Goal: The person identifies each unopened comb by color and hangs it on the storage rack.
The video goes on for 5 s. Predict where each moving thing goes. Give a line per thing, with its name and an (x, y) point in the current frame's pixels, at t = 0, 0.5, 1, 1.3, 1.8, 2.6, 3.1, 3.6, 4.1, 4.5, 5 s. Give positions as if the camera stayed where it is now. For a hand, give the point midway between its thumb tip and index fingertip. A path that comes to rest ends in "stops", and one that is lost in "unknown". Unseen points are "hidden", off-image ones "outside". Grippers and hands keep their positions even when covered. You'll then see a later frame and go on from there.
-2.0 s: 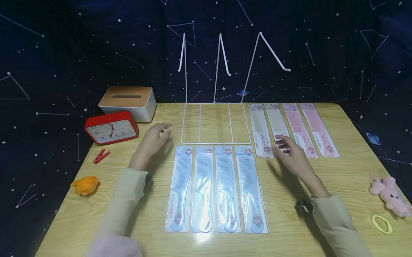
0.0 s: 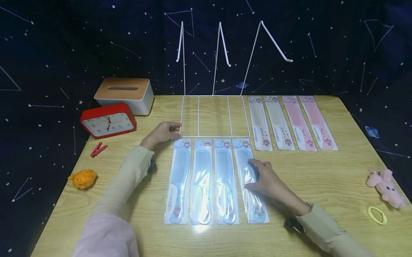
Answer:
packaged blue comb: (250, 179) (251, 179) (256, 174) (249, 157) (211, 118) (195, 99) (190, 81) (186, 74) (186, 71) (183, 69) (183, 69)
right hand: (251, 173) (253, 172) (257, 166) (251, 153) (220, 122) (204, 102) (197, 84) (197, 81) (197, 83) (205, 88) (223, 118)

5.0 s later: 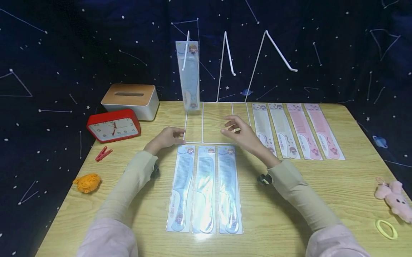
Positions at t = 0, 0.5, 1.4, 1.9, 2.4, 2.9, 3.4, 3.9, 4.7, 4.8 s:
packaged blue comb: (229, 188) (229, 188) (234, 187) (238, 188) (240, 184) (229, 146) (210, 117) (205, 109) (193, 85) (190, 83)
right hand: (227, 124) (235, 161) (229, 180) (236, 179) (241, 172) (237, 145) (217, 114) (212, 106) (201, 86) (199, 87)

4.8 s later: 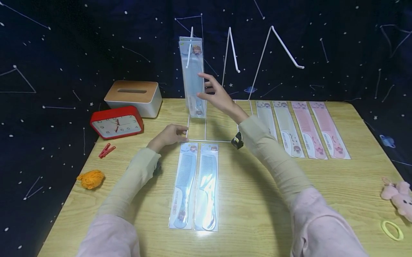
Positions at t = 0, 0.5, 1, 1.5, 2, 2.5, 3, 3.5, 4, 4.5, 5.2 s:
packaged blue comb: (208, 186) (208, 186) (208, 186) (208, 186) (209, 185) (211, 186) (222, 188) (229, 187) (232, 175) (221, 131) (207, 110)
right hand: (203, 85) (204, 88) (211, 108) (221, 138) (213, 167) (211, 174) (220, 182) (226, 179) (229, 166) (225, 130) (210, 109)

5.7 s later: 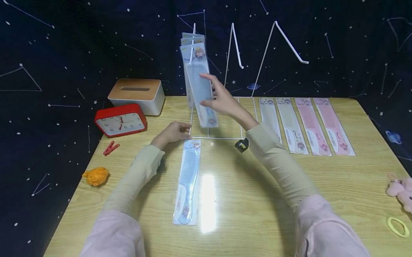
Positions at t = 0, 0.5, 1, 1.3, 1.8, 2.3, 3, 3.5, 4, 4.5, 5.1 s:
packaged blue comb: (200, 87) (195, 78) (194, 78) (194, 78) (194, 78) (194, 78) (194, 78) (194, 78) (194, 78) hidden hidden
packaged blue comb: (188, 181) (188, 181) (188, 181) (188, 181) (188, 181) (205, 184) (220, 188) (225, 183) (215, 135) (205, 113) (200, 92)
right hand: (205, 89) (203, 86) (209, 104) (209, 134) (194, 164) (200, 171) (216, 177) (224, 165) (221, 128) (212, 105) (205, 88)

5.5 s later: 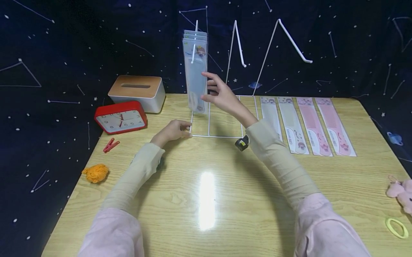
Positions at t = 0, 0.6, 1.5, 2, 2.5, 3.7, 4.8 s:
packaged pink comb: (335, 126) (335, 126) (335, 126) (335, 126) (333, 126) (311, 119) (253, 107)
right hand: (206, 85) (216, 94) (290, 120) (333, 124) (339, 133) (317, 131) (263, 125)

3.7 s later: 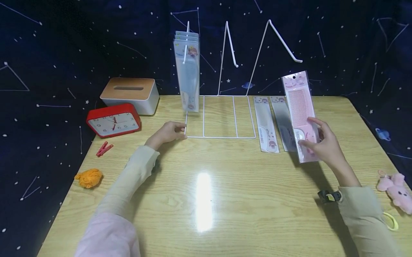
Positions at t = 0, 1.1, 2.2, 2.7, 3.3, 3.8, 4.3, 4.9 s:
packaged pink comb: (302, 117) (246, 106) (227, 74) stops
packaged pink comb: (306, 124) (306, 124) (306, 124) (306, 124) (306, 124) (309, 125) (310, 123) (273, 119)
right hand: (308, 129) (256, 124) (235, 98) (268, 100) (304, 118) (308, 127) (310, 124) (280, 128)

